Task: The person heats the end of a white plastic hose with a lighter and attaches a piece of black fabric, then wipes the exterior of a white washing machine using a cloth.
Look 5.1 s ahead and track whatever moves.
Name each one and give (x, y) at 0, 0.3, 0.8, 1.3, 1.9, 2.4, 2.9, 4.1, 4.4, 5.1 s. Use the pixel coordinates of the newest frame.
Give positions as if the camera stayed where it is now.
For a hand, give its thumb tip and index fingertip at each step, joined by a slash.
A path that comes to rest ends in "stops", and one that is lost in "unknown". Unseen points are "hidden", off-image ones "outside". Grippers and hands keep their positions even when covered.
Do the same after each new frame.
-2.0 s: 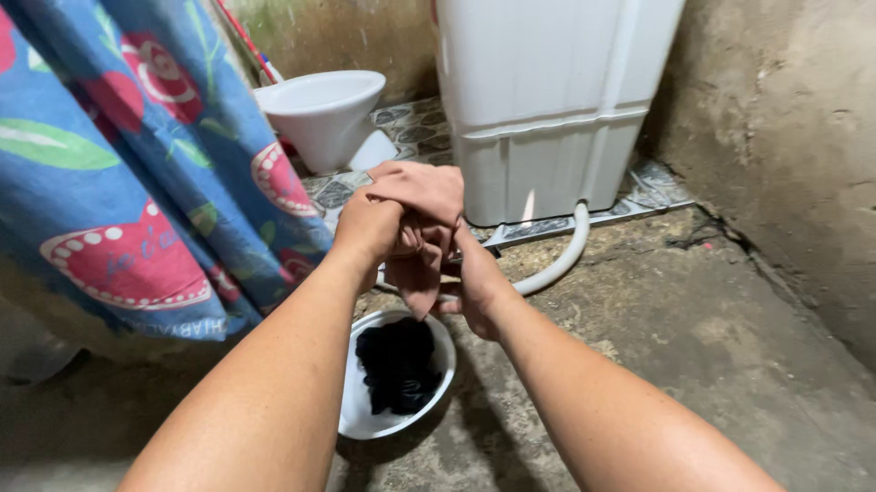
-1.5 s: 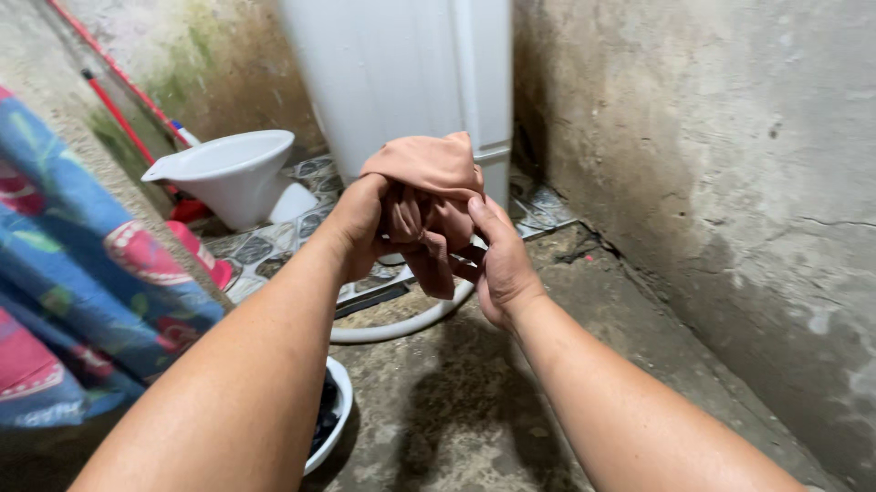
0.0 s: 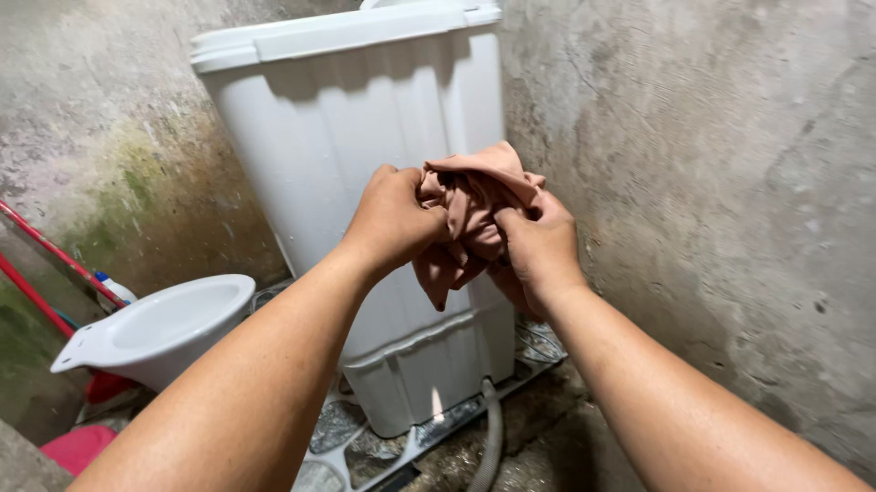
pinkish-brown cloth: (472, 216) (361, 188) (364, 197) (371, 171) (370, 153) (370, 180) (323, 118) (316, 116) (251, 70) (213, 88)
left hand: (444, 213)/(434, 202) (324, 190)/(309, 161) (329, 192)/(333, 177) (340, 169)/(338, 151) (373, 195)/(346, 135) (362, 192)/(321, 163) (345, 170)/(275, 151) (283, 164)/(285, 95) (258, 114)/(193, 33) (215, 107)/(168, 44)
right hand: (499, 211)/(501, 194) (396, 189)/(404, 163) (395, 198)/(394, 189) (401, 160)/(396, 145) (363, 164)/(381, 134) (373, 158)/(345, 132) (362, 154)/(339, 106) (342, 158)/(306, 112) (287, 111)/(243, 40) (247, 115)/(211, 48)

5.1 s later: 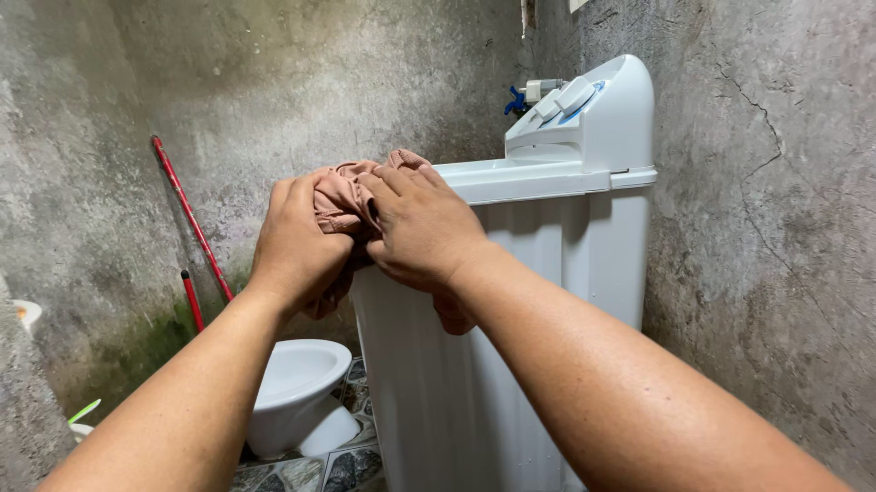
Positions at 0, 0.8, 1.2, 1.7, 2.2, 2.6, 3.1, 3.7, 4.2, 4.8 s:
pinkish-brown cloth: (350, 212) (362, 202) (429, 188) (514, 184) (547, 188) (636, 157) (604, 156) (639, 48) (637, 106) (647, 252)
left hand: (346, 229)/(326, 168) (327, 209)/(299, 159) (397, 208)/(376, 144) (495, 210)/(483, 127) (526, 218)/(542, 147) (621, 188)/(644, 104) (591, 217)/(595, 116) (633, 117)/(627, 34) (640, 172)/(659, 88) (618, 287)/(655, 257)
right hand: (372, 242)/(362, 175) (380, 223)/(397, 161) (458, 205)/(462, 132) (538, 230)/(523, 147) (564, 231)/(563, 182) (632, 176)/(667, 122) (611, 210)/(614, 130) (648, 72)/(652, 13) (666, 104)/(644, 104) (642, 278)/(662, 248)

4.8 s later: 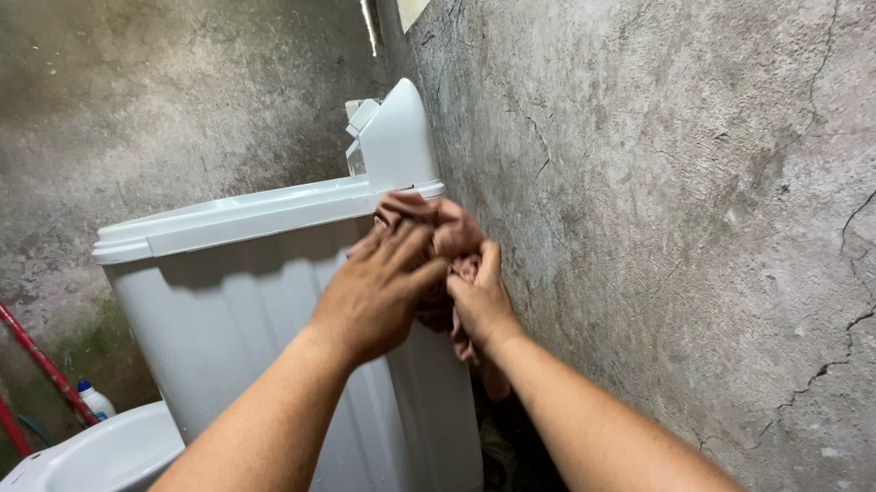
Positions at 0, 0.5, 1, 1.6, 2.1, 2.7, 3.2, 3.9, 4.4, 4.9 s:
pinkish-brown cloth: (445, 253) (436, 291) (429, 218) (430, 302) (392, 240) (363, 275) (342, 357) (320, 279) (367, 250) (319, 250)
left hand: (417, 292)/(442, 258) (402, 336)/(424, 284) (410, 263)/(419, 201) (411, 360)/(441, 306) (339, 257)/(367, 218) (313, 308)/(332, 264) (295, 400)/(311, 373) (267, 289)/(278, 258) (297, 239)/(299, 196) (242, 218)/(242, 206)
right hand: (450, 277)/(469, 244) (420, 353)/(454, 286) (406, 236)/(447, 168) (427, 324)/(465, 282) (388, 282)/(413, 207) (380, 327)/(381, 254) (367, 417)/(366, 352) (353, 296)/(332, 245) (421, 179)/(425, 149) (347, 270)/(296, 172)

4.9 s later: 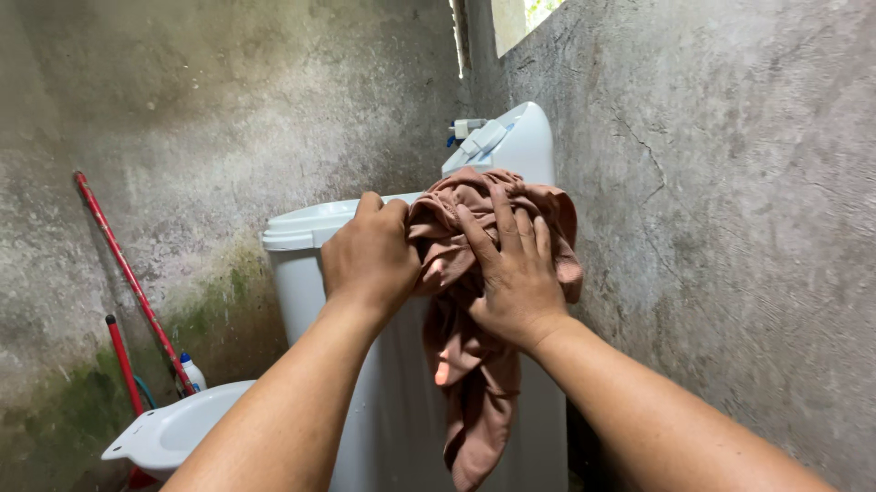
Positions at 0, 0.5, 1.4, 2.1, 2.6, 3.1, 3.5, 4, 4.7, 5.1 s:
pinkish-brown cloth: (463, 273) (339, 283) (494, 277) (436, 289) (341, 336) (308, 353) (344, 423) (326, 355) (330, 430) (316, 344)
left hand: (404, 236)/(403, 225) (264, 271)/(245, 201) (460, 277)/(457, 209) (382, 278)/(372, 223) (272, 342)/(281, 314) (232, 300)/(247, 275) (255, 352)/(297, 346) (251, 280)/(256, 260) (254, 360)/(284, 351) (246, 246)/(263, 252)
right hand: (476, 295)/(458, 203) (330, 276)/(289, 220) (486, 287)/(467, 211) (412, 312)/(384, 227) (295, 354)/(247, 302) (288, 353)/(247, 301) (316, 443)/(265, 399) (332, 361)/(297, 307) (313, 450)/(280, 395) (312, 350)/(270, 290)

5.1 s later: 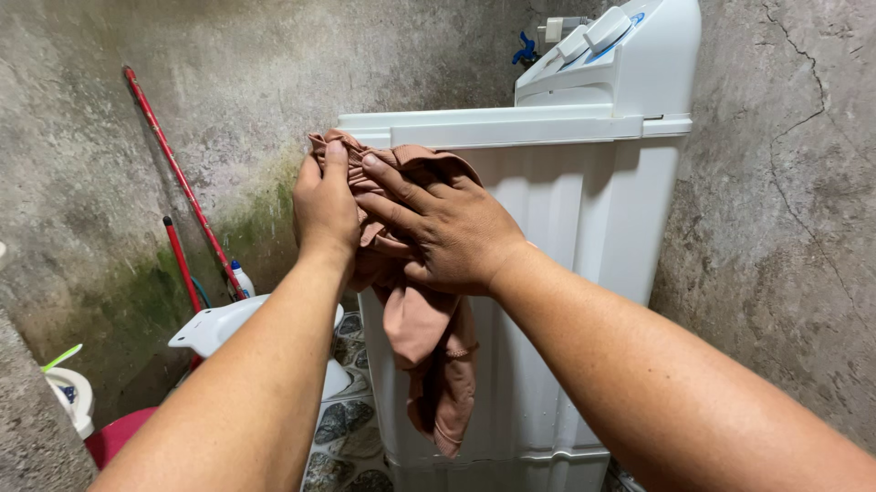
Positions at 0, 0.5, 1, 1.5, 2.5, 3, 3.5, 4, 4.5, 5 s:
pinkish-brown cloth: (404, 260) (414, 336) (414, 265) (424, 330) (465, 291) (507, 255) (530, 268) (586, 227) (644, 226) (624, 261)
left hand: (333, 146)/(345, 156) (341, 251)/(360, 258) (330, 167)/(342, 163) (342, 248)/(371, 258) (470, 301)/(437, 239) (500, 258)/(485, 182) (488, 296)/(499, 239) (553, 257)/(546, 186) (626, 242)/(644, 182) (606, 286)/(636, 236)
right hand: (403, 265)/(364, 196) (403, 351)/(369, 291) (412, 276)/(367, 211) (412, 332)/(375, 298) (497, 304)/(485, 276) (546, 266)/(541, 227) (546, 335)/(561, 282) (602, 259)/(598, 215) (666, 226)/(658, 198) (614, 299)/(653, 239)

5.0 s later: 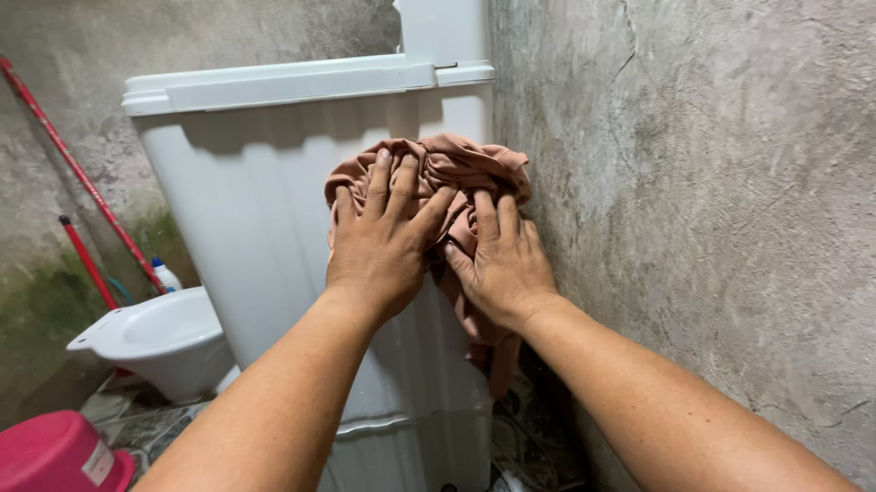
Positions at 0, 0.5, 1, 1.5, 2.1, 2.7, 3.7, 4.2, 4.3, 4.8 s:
pinkish-brown cloth: (449, 212) (466, 190) (463, 294) (469, 249) (485, 312) (488, 354) (480, 346) (477, 253) (472, 262) (461, 365)
left hand: (425, 238)/(450, 183) (463, 213)/(472, 144) (446, 314)/(468, 268) (461, 283)/(472, 233) (458, 298)/(462, 270) (459, 379)/(463, 348) (451, 384)/(465, 353) (469, 305)/(466, 261) (464, 309)/(463, 280) (447, 402)/(452, 333)
right hand: (449, 252)/(483, 188) (481, 189)/(505, 125) (476, 306)/(507, 267) (488, 274)/(512, 226) (500, 281)/(505, 261) (515, 363)/(512, 332) (473, 340)/(491, 318) (464, 249)/(501, 204) (467, 257)/(489, 223) (475, 332)/(489, 331)

